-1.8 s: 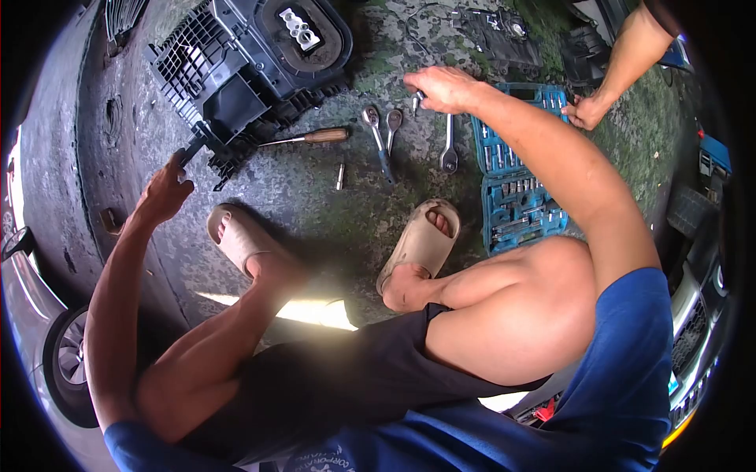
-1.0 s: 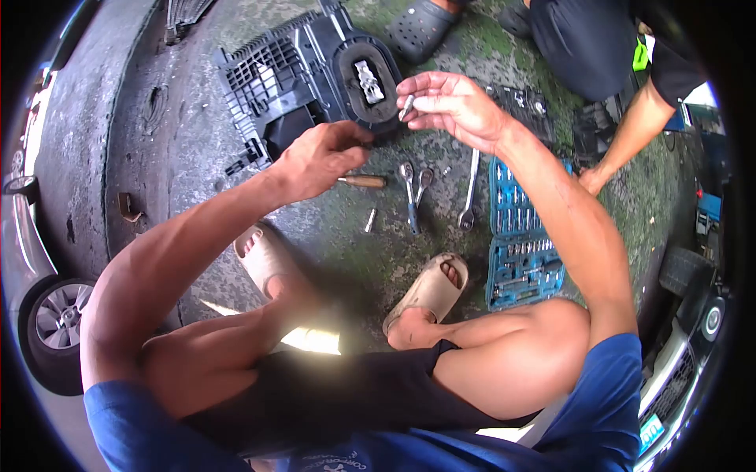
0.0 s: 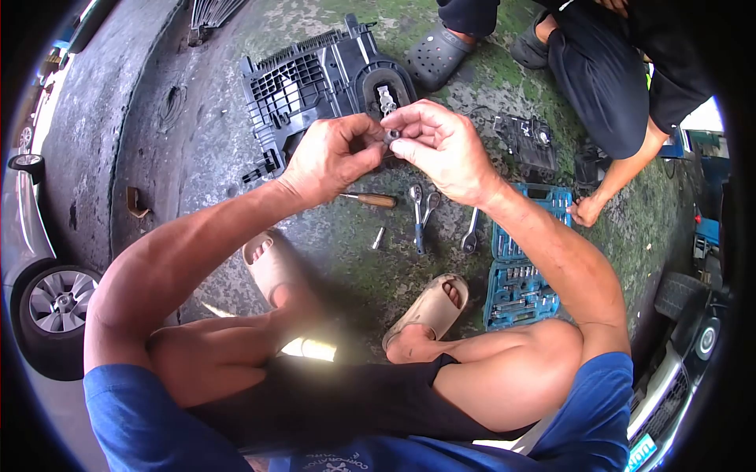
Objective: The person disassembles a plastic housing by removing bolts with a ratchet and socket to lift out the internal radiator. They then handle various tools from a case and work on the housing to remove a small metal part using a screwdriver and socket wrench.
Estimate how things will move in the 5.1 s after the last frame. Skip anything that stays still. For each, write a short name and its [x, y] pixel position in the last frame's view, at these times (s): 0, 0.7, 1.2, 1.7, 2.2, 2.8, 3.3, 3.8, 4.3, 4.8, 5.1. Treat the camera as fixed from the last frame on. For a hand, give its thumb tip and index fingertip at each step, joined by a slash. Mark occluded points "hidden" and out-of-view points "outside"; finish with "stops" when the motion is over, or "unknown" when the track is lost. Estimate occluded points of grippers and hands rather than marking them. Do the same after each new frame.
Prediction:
short chrome socket: [392, 135] [402, 122] [406, 122] [393, 138] [350, 209] [390, 185] [387, 200] [388, 201] [371, 205] [375, 198] [382, 188]
slim steel bit socket: [455, 195] [455, 195] [455, 195] [455, 195] [445, 180] [430, 158] [425, 165] [423, 166] hidden hidden hidden
left hand: [379, 152]/[374, 144] [391, 115]/[395, 131] [386, 126]/[395, 133] [382, 119]/[389, 126] [356, 197]/[359, 199] [393, 177]/[399, 177] [394, 193]/[397, 192] [393, 194]/[398, 194] [378, 198]/[381, 194] [378, 191]/[382, 190] [370, 192]/[372, 190]
right hand: [394, 143]/[385, 124] [420, 115]/[408, 120] [418, 115]/[410, 123] [420, 142]/[412, 153] [457, 199]/[453, 187] [434, 157]/[420, 160] [430, 163]/[415, 165] [429, 166]/[411, 166] [444, 179]/[455, 188] [427, 203]/[445, 202] [432, 207]/[447, 200]

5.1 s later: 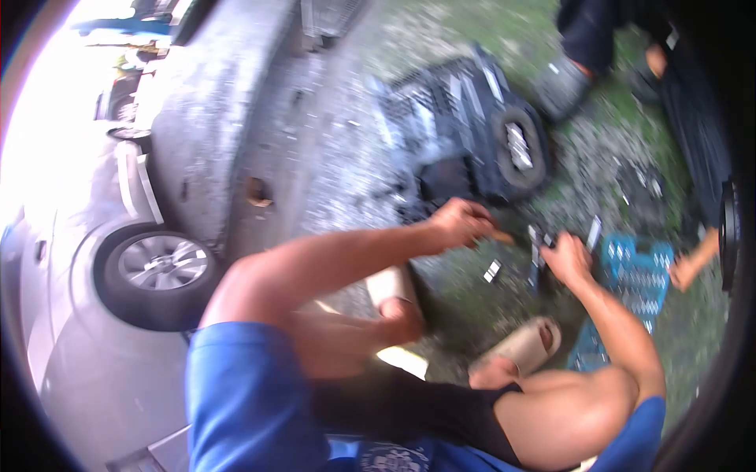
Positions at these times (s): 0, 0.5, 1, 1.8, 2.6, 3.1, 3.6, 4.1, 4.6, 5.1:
short chrome socket: [504, 232] [517, 218] [532, 202] [554, 204] [543, 221] hidden hidden hidden [501, 204] [491, 221]
small all-steel ratchet: [553, 247] [565, 235] [558, 226] [570, 236] [549, 250] [513, 268] [524, 303] stops
left hand: [493, 231]/[495, 228] [504, 205]/[504, 208] [522, 191]/[531, 193] [542, 193]/[551, 196] [539, 217]/[540, 220] [471, 215]/[478, 206] [471, 215]/[477, 209] [473, 208]/[477, 204] [455, 187]/[473, 179] [498, 249]/[508, 236]
right hand: [547, 250]/[560, 245] [573, 222]/[570, 226] [558, 196]/[540, 222] [583, 195]/[561, 239] [564, 214]/[544, 253] [524, 276]/[514, 269] [550, 223]/[552, 228] [503, 215]/[517, 218] [498, 206]/[507, 206] [510, 246]/[511, 251]

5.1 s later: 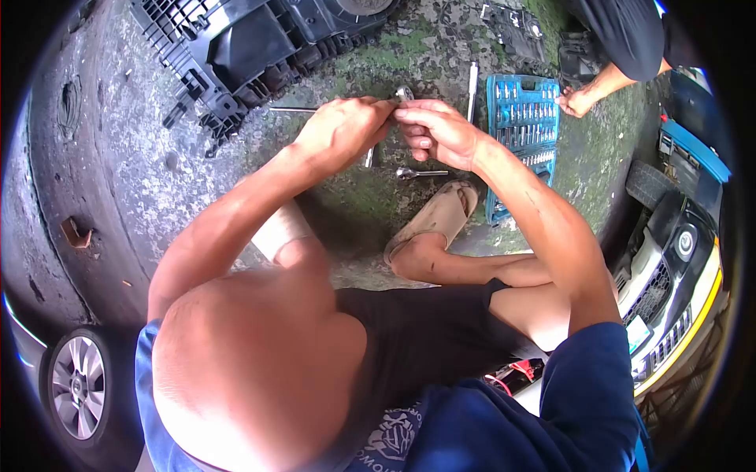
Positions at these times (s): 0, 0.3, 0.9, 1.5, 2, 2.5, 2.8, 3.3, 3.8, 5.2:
short chrome socket: [351, 99] [349, 116] [349, 117] [355, 115] [360, 101] [359, 97] [357, 96] [359, 74] [420, 54] [428, 66]
small all-steel ratchet: [421, 173] [417, 175] [376, 146] [389, 145] [386, 134] [377, 133] [391, 122] [393, 101] [459, 93] [459, 101]
left hand: [381, 128]/[385, 109] [350, 125]/[353, 112] [354, 128]/[360, 111] [358, 123]/[368, 109] [359, 110]/[369, 84] [354, 105]/[368, 80] [354, 103]/[365, 77] [355, 84]/[367, 53] [406, 70]/[423, 9] [420, 81]/[415, 64]
right hand: [396, 120]/[399, 125] [416, 184]/[422, 173] [378, 122]/[378, 130] [380, 102]/[371, 136] [383, 92]/[368, 134] [387, 73]/[368, 140] [380, 72]/[389, 129] [392, 55]/[379, 101] [455, 39]/[461, 97] [462, 54]/[459, 112]

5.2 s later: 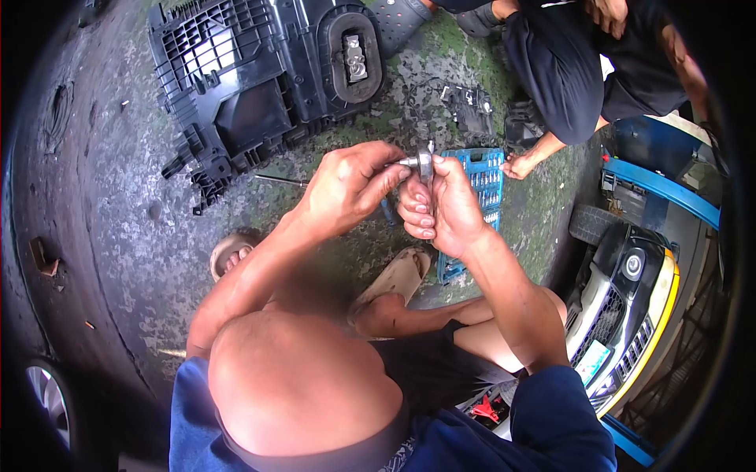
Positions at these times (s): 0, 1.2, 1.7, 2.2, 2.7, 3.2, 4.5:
short chrome socket: [409, 162] [377, 163] [387, 155] [372, 154] hidden hidden hidden
small all-steel ratchet: [429, 189] [401, 192] [406, 188] [432, 179] [426, 180] [398, 182] [392, 183]
left hand: [403, 175]/[398, 159] [370, 159]/[380, 164] [377, 157]/[381, 168] [364, 158]/[369, 161] [384, 162]/[399, 163] [341, 167]/[354, 151] [370, 169]/[380, 152]
right hand: [434, 151]/[429, 198] [407, 171]/[384, 192] [418, 162]/[390, 189] [442, 141]/[437, 183] [444, 144]/[438, 197] [393, 172]/[377, 181] [386, 182]/[384, 185]

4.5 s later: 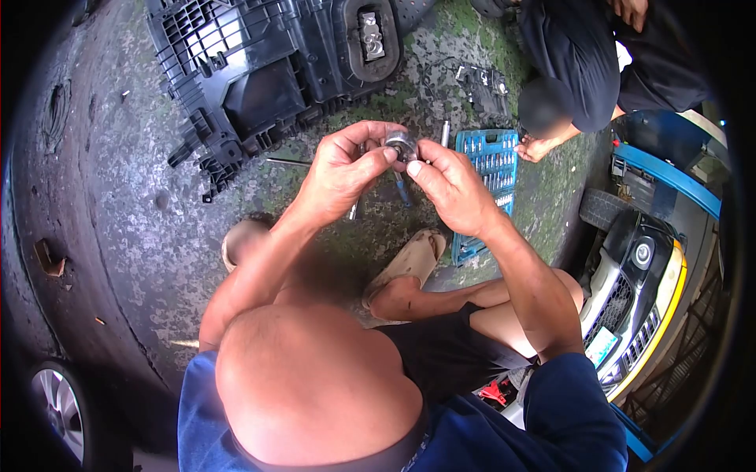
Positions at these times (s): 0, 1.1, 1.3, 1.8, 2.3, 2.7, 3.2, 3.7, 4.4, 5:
short chrome socket: hidden [330, 169] [348, 168] [383, 165] [374, 165] [323, 181] [311, 190] stops
small all-steel ratchet: [416, 165] [435, 166] [428, 172] [405, 185] [389, 184] [340, 204] [326, 210] stops
long chrome socket: [353, 211] [353, 211] [353, 211] [353, 211] [353, 211] [353, 211] [353, 211] [351, 203] [349, 192] [389, 78]
left hand: [394, 151]/[402, 133] [330, 171]/[334, 158] [344, 169]/[349, 157] [374, 167]/[379, 155] [366, 169]/[374, 155] [312, 196]/[322, 174] [307, 199]/[309, 185] [308, 201]/[309, 184] [314, 151]/[320, 133] [371, 88]/[377, 69]
right hand: [410, 164]/[406, 167] [439, 137]/[431, 171] [431, 145]/[431, 182] [408, 156]/[411, 195] [397, 155]/[395, 196] [342, 176]/[329, 202] [327, 228]/[317, 226] [356, 208]/[351, 201] [356, 194]/[358, 193] [398, 76]/[394, 85]

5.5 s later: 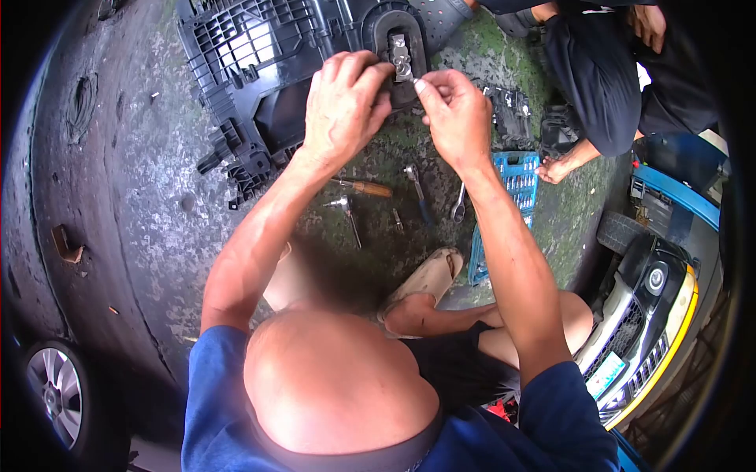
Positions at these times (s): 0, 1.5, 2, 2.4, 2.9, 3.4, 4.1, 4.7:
long chrome socket: [417, 81] [402, 65] [404, 61] [400, 55] [402, 54] [399, 55] [408, 67] [410, 71]
left hand: [383, 96]/[390, 68] [368, 106]/[381, 75] [368, 107]/[381, 76] [367, 107]/[380, 76] [370, 108]/[382, 75] [368, 110]/[380, 77] [367, 110]/[382, 78] [404, 79]/[416, 53]
right hand: [420, 84]/[423, 85] [402, 65]/[408, 58] [394, 69]/[407, 60] [393, 60]/[415, 78] [399, 59]/[420, 74] [395, 64]/[424, 80] [394, 77]/[417, 78] [436, 191]/[446, 190]

